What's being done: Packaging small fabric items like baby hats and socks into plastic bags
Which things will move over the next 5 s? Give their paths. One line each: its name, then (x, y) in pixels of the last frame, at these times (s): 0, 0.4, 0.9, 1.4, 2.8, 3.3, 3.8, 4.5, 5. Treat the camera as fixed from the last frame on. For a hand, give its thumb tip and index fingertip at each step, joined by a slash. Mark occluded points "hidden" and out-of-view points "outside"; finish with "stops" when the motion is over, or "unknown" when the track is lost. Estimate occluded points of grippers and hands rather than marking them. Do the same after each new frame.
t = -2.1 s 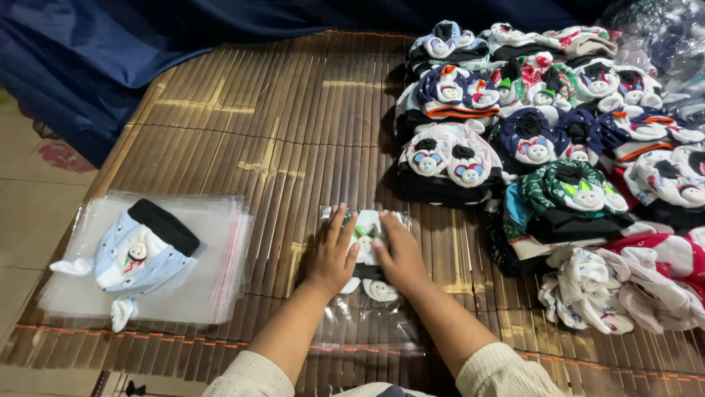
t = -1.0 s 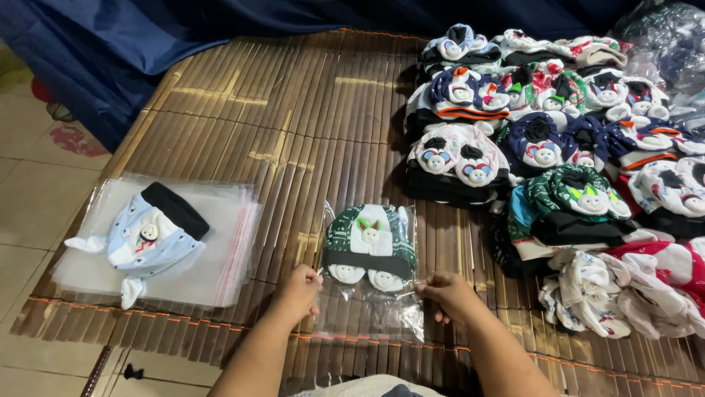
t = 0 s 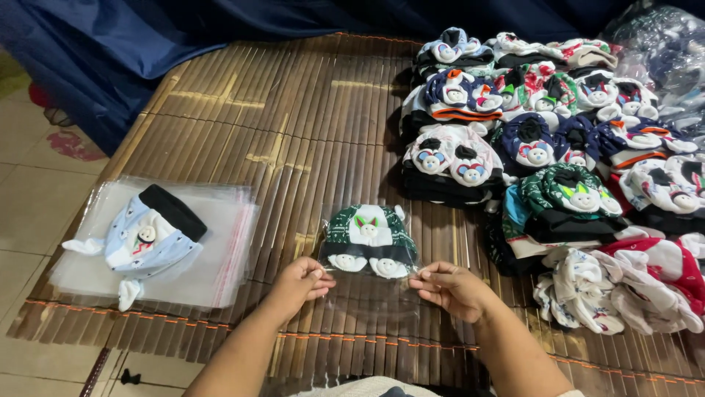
left hand: (318, 271)/(323, 270) (326, 259)/(328, 260) (320, 279)/(324, 277) (324, 283)/(322, 284) (326, 247)/(321, 250) (323, 243)/(320, 245) (369, 239)/(364, 209) (369, 244)/(363, 215) (369, 244)/(364, 215)
right hand: (426, 273)/(423, 271) (435, 263)/(433, 260) (420, 287)/(420, 280) (419, 288)/(428, 292) (422, 248)/(427, 252) (421, 248)/(428, 254) (371, 246)/(376, 217) stops

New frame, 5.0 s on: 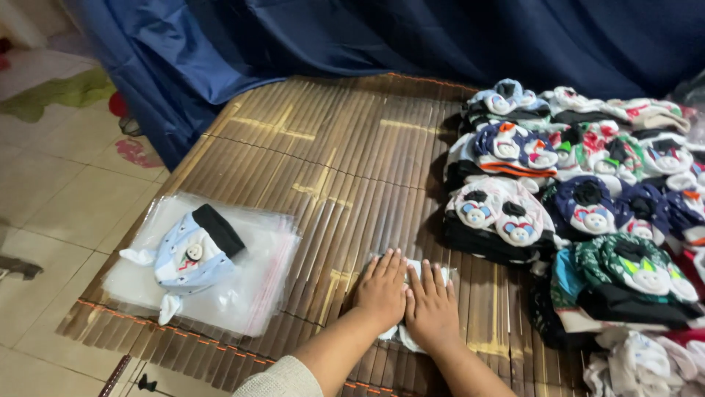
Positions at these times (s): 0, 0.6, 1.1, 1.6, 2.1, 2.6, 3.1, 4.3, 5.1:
bagged green hat and booties set: (408, 300) (416, 296) (416, 308) (425, 299) (424, 301) (424, 316) (423, 321) (344, 179) (274, 155)
left hand: (405, 288)/(403, 257) (406, 285)/(405, 256) (386, 262)/(384, 238) (413, 289)/(414, 259) (407, 282)/(401, 250) (367, 267)/(378, 251) (353, 319)/(376, 350) (308, 187)/(312, 173) (242, 160)/(228, 143)
right hand: (408, 294)/(414, 266) (410, 290)/(424, 265) (432, 279)/(435, 260) (414, 295)/(425, 264) (414, 291)/(424, 264) (422, 307)/(434, 274) (411, 353)/(407, 322) (422, 356)/(433, 314) (421, 357)/(432, 318)

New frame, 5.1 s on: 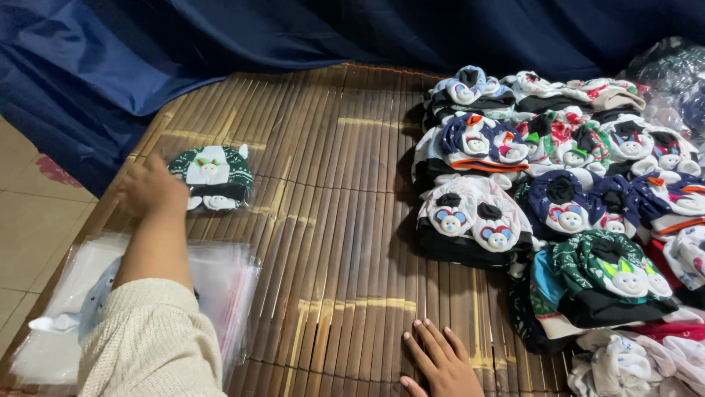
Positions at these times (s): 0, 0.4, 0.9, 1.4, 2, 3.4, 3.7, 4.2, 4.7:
bagged green hat and booties set: (210, 178) (207, 176) (204, 194) stops
pink baby hat with ears: (474, 211) (474, 211) (474, 211) (474, 211) (465, 200) (401, 319) stops
pink baby bootie with mouse face: (448, 212) (448, 212) (448, 212) (448, 212) (445, 203) (381, 333) (371, 332) (312, 297) (316, 302)
pink baby bootie with mouse face: (493, 225) (493, 225) (493, 225) (493, 225) (479, 217) (424, 352) (415, 350) (481, 316) (473, 324)
left hand: (174, 180)/(154, 161) (246, 192)/(218, 170) (308, 207)/(288, 180) (417, 207)/(406, 207) (443, 198)/(419, 193) (394, 367)/(391, 320) (371, 355)/(381, 328) (314, 320)/(323, 294) (350, 342)/(353, 315)
right hand: (399, 378)/(407, 334) (403, 378)/(408, 335) (408, 380)/(410, 335) (495, 252)/(507, 236) (487, 211)/(504, 208) (410, 374)/(414, 331) (415, 373)/(406, 332) (494, 322)/(485, 301) (465, 355)/(463, 319)

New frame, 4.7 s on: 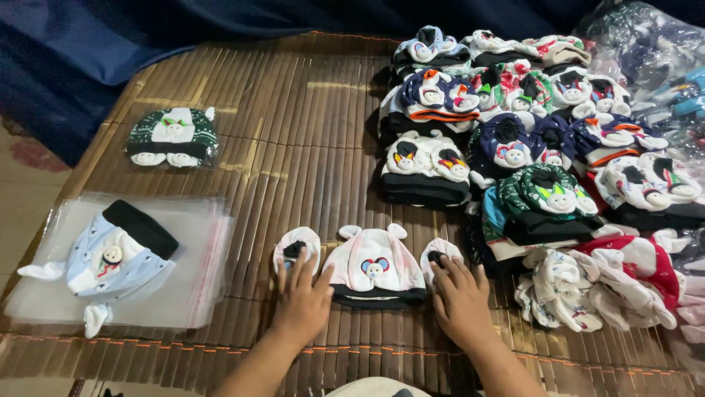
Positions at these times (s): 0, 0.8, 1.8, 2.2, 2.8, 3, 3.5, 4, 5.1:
pink baby hat with ears: (372, 266) (378, 267) (371, 256) (371, 264) (371, 261) (372, 261) (370, 262) (371, 251) (381, 241)
pink baby bootie with mouse face: (441, 262) (446, 263) (446, 263) (446, 263) (446, 263) (446, 263) (446, 263) (449, 259) (384, 280)
left hand: (331, 290)/(332, 265) (348, 288)/(354, 280) (344, 283)/(343, 283) (328, 291)/(334, 283) (366, 293)/(377, 270) (368, 297)/(380, 272) (369, 295)/(379, 271) (371, 279)/(381, 264) (370, 249)/(373, 238)
right hand: (436, 295)/(434, 262) (418, 299)/(416, 289) (411, 286)/(408, 282) (415, 309)/(413, 297) (399, 305)/(396, 292) (401, 309)/(398, 296) (410, 313)/(399, 284) (446, 291)/(443, 261) (388, 314)/(375, 290)

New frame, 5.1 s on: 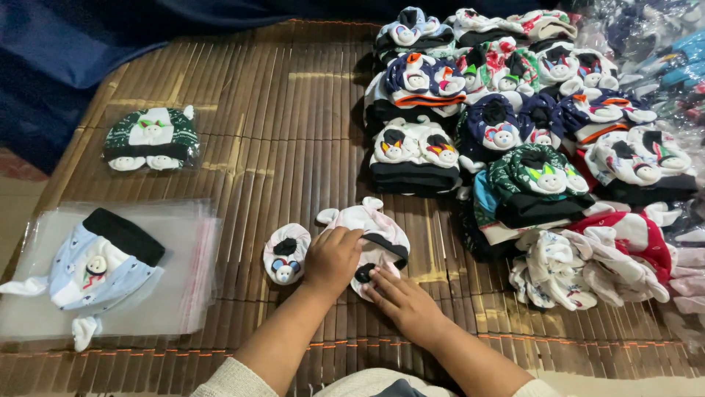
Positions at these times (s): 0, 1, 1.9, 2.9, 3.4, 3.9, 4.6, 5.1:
pink baby bootie with mouse face: (286, 254) (286, 254) (286, 254) (284, 255) (290, 249) (320, 232) (386, 260) (414, 239)
pink baby bootie with mouse face: (373, 273) (391, 279) stops
left hand: (358, 243)/(361, 231) (366, 268)/(368, 265) (335, 263)/(334, 264) (332, 289)/(325, 282) (332, 290)/(327, 286) (330, 280)/(334, 267) (334, 274)/(336, 261) (343, 256)/(347, 251)
right hand: (380, 307)/(365, 284) (406, 265)/(406, 246) (410, 276)/(409, 272) (288, 284)/(279, 254) (284, 286)/(288, 246) (339, 226)/(325, 216) (393, 278)/(384, 256) (415, 254)/(415, 228)

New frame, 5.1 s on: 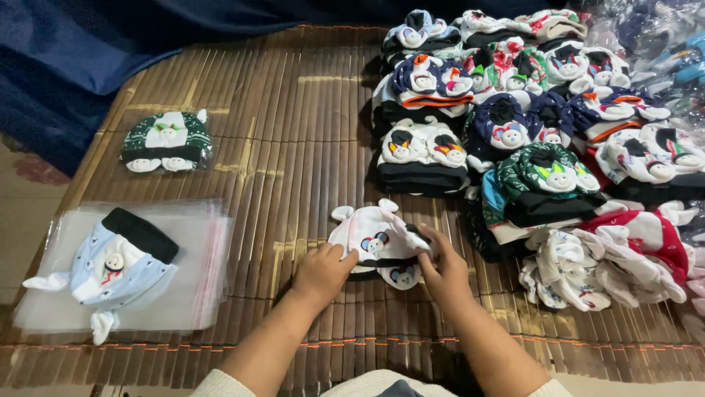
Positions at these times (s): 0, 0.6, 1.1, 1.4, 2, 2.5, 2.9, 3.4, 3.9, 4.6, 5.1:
pink baby bootie with mouse face: (422, 240) (357, 264) (345, 273) (348, 275) (348, 278) (347, 284) stops
left hand: (351, 258)/(355, 253) (346, 244)/(348, 235) (338, 256)/(347, 240) (346, 265)/(354, 244) (333, 271)/(334, 251) (333, 270)/(338, 255) (327, 273)/(335, 256) (326, 275)/(330, 262) (325, 282)/(324, 272) (320, 289)/(322, 269) (341, 221)/(340, 206)
right hand: (423, 256)/(423, 230) (352, 292)/(345, 265) (342, 291)/(346, 268) (339, 295)/(347, 271) (370, 294)/(360, 273) (424, 277)/(415, 259) (421, 271)/(419, 262) (424, 282)/(422, 266) (422, 284)/(417, 270) (417, 285)/(416, 273) (412, 289)/(406, 272)

